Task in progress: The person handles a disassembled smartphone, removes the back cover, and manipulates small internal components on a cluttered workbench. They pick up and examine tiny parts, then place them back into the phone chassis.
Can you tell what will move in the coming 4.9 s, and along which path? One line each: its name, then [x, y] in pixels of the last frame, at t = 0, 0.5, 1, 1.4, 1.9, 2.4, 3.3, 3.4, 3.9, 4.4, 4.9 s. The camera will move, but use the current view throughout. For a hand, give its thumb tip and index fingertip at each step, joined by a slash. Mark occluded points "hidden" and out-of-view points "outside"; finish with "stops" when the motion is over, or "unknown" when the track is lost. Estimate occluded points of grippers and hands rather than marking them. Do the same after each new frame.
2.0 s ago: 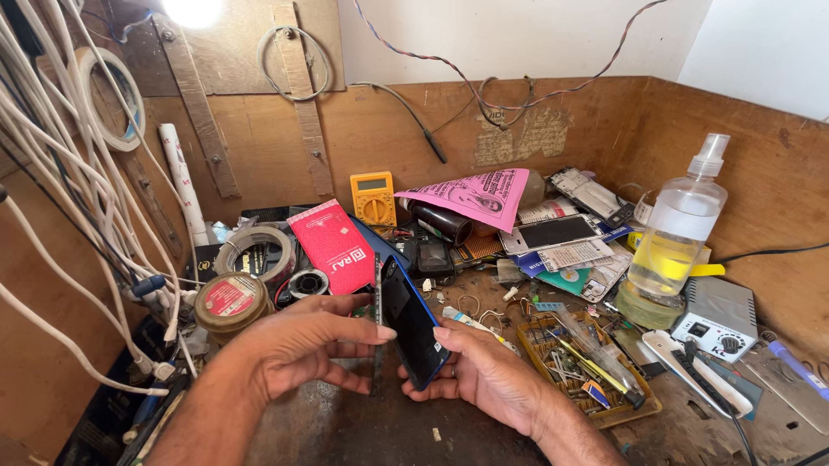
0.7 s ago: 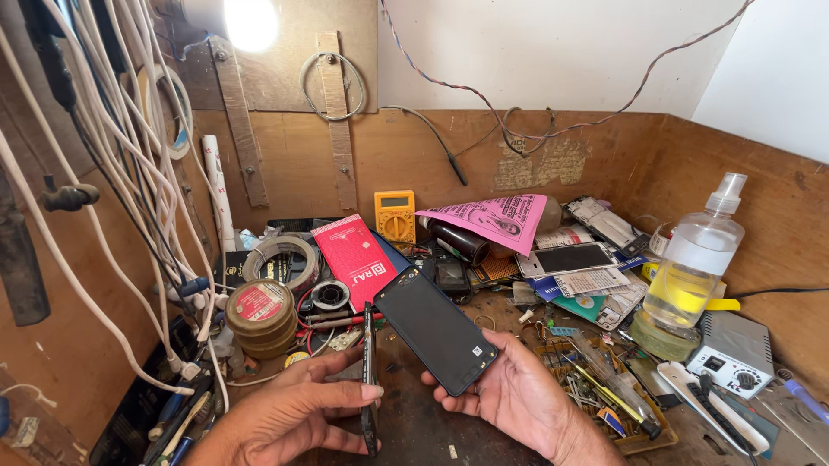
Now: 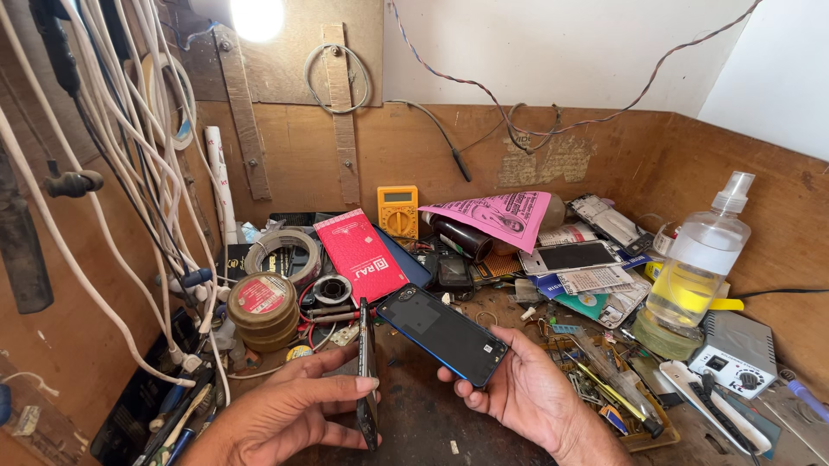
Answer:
smartphone chassis with exposed battery: [367, 371] [356, 370] [329, 376] [317, 372] [331, 345] [351, 304] [398, 399] [401, 399] [410, 390] [435, 363] [435, 363]
blue and black phone back cover: [442, 335] [447, 331] [451, 329] [455, 327] [466, 316] [469, 312] [480, 305] stops
left hand: [362, 380]/[366, 357] [361, 377]/[368, 357] [360, 377]/[373, 353] [351, 366]/[367, 349] [355, 348]/[376, 327] [349, 305]/[365, 295] [391, 395]/[370, 373] [390, 398]/[365, 376] [388, 384]/[368, 371] [400, 348]/[383, 347] [432, 262]/[426, 260]
right hand: [497, 329]/[452, 343] [501, 328]/[460, 339] [504, 327]/[466, 337] [509, 325]/[472, 338] [516, 320]/[478, 327] [520, 313]/[471, 319] [530, 311]/[480, 312] stops

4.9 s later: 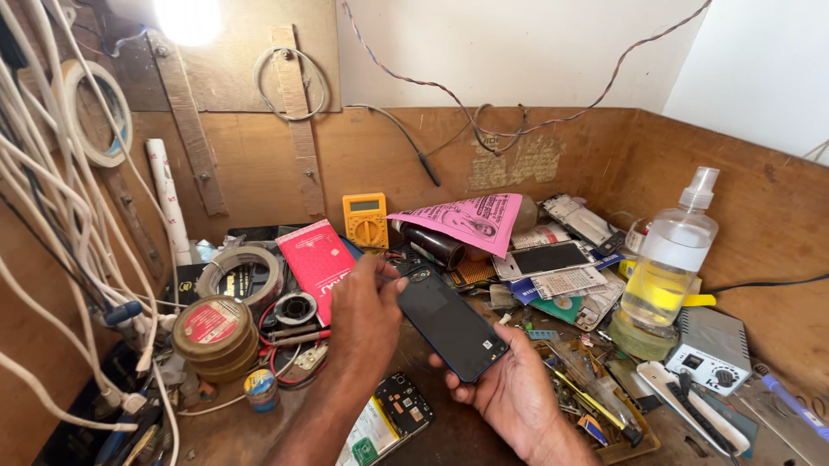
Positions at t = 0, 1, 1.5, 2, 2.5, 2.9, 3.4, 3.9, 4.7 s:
blue and black phone back cover: [448, 321] [442, 326] [432, 336] [453, 321] [508, 292] [579, 259] [566, 267] [564, 268] [569, 263]
left hand: [399, 278]/[392, 276] [361, 303]/[354, 291] [412, 340]/[421, 350] [432, 326]/[438, 335] [433, 321]/[443, 335] [425, 333]/[431, 341] [434, 336]/[440, 343] [427, 340]/[431, 344] [400, 427]/[360, 370]
right hand: [498, 324]/[449, 329] [497, 328]/[453, 334] [489, 330]/[444, 348] [458, 356]/[512, 306] [516, 333]/[541, 323] [577, 293]/[625, 281] [557, 299]/[608, 291] [555, 303]/[609, 289] [572, 283]/[608, 260]

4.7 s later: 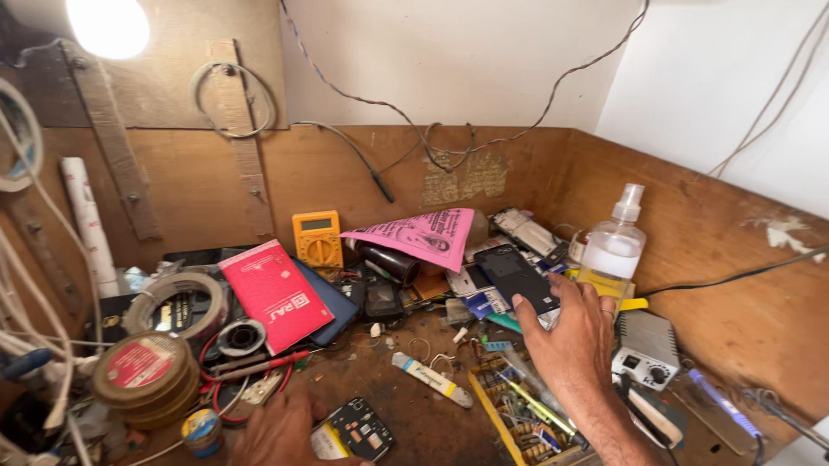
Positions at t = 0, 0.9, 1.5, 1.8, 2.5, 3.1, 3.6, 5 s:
smartphone chassis with exposed battery: [332, 441] [317, 465] [306, 395] [313, 370] [297, 379] [194, 408] [179, 410] [173, 413]
left hand: [354, 465]/[310, 405] outside/[322, 386] [333, 362]/[331, 351] [342, 359]/[347, 338] [364, 373]/[363, 341] [355, 362]/[327, 335] stops
right hand: [520, 303]/[553, 278] [460, 361]/[483, 326] [378, 376]/[380, 357] [387, 376]/[389, 355] [400, 373]/[382, 379] [354, 332]/[347, 331] [348, 338]/[342, 336] [346, 337]/[344, 338]

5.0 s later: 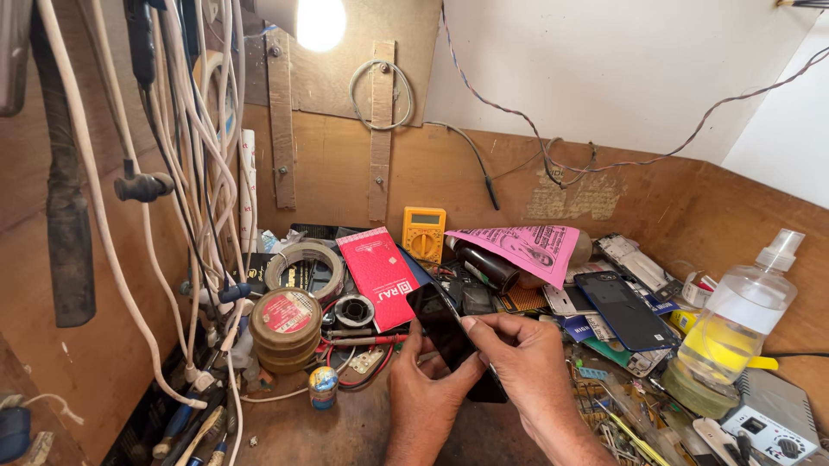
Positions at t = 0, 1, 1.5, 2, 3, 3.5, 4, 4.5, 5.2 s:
right hand: [469, 326]/[464, 327] [469, 326]/[461, 326] [467, 325]/[461, 327] [467, 326]/[461, 329] [465, 323]/[459, 326] [463, 323]/[458, 328] [464, 321]/[458, 327] [461, 321]/[456, 327] [493, 327]/[476, 329]

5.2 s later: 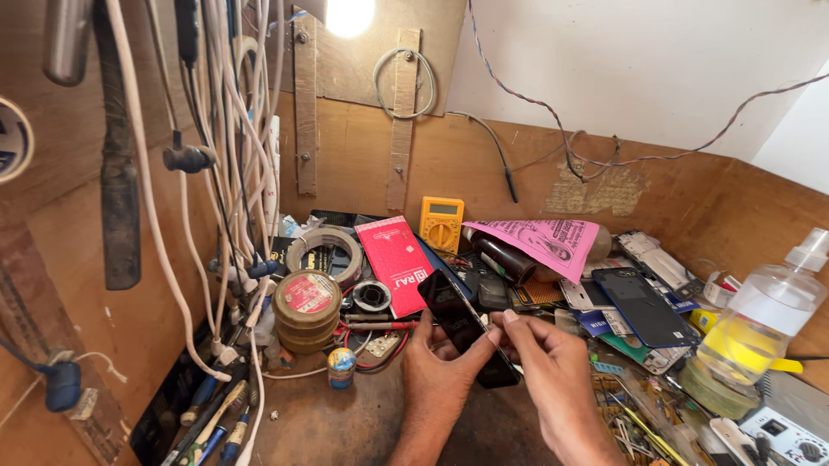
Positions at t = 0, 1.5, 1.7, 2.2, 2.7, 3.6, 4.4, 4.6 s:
smartphone chassis with exposed battery: [468, 329] [465, 329] [469, 327] [465, 326] [514, 345] [469, 383] [475, 392] [475, 392]
left hand: [491, 333]/[460, 306] [477, 338]/[453, 302] [482, 336]/[450, 301] [478, 337]/[453, 301] [393, 302]/[419, 298] [458, 331]/[450, 306] stops
right hand: [510, 316]/[492, 318] [488, 361]/[480, 345] [494, 359]/[483, 348] [489, 365]/[484, 345] [518, 379]/[537, 354] [461, 415]/[492, 347] [656, 302]/[661, 301] [647, 304]/[655, 303]

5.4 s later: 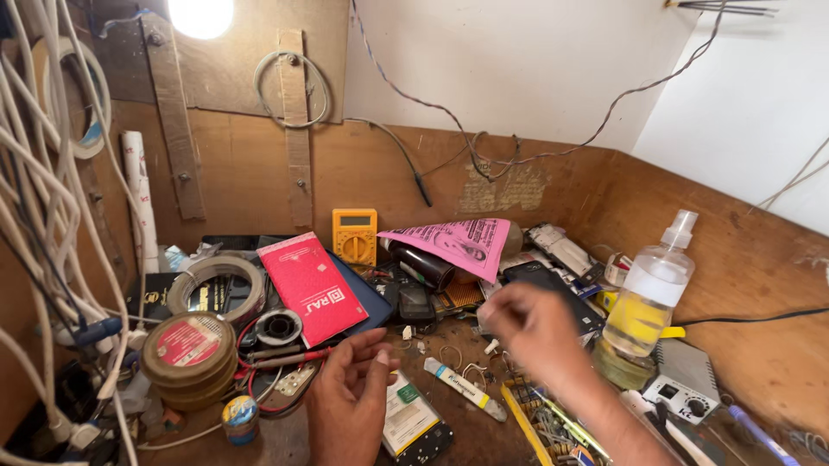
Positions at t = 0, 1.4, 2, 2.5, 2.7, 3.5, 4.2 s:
left hand: [382, 358]/[381, 335] [391, 362]/[390, 342] [379, 353]/[357, 335] [383, 356]/[361, 335] [383, 357]/[368, 333] [389, 360]/[373, 336] [388, 357]/[365, 348]
right hand: [487, 317]/[487, 314] [409, 366]/[429, 301] [409, 365]/[408, 350] [407, 368]/[400, 361] [413, 366]/[407, 359] [412, 370]/[411, 360] [407, 364]/[404, 357]

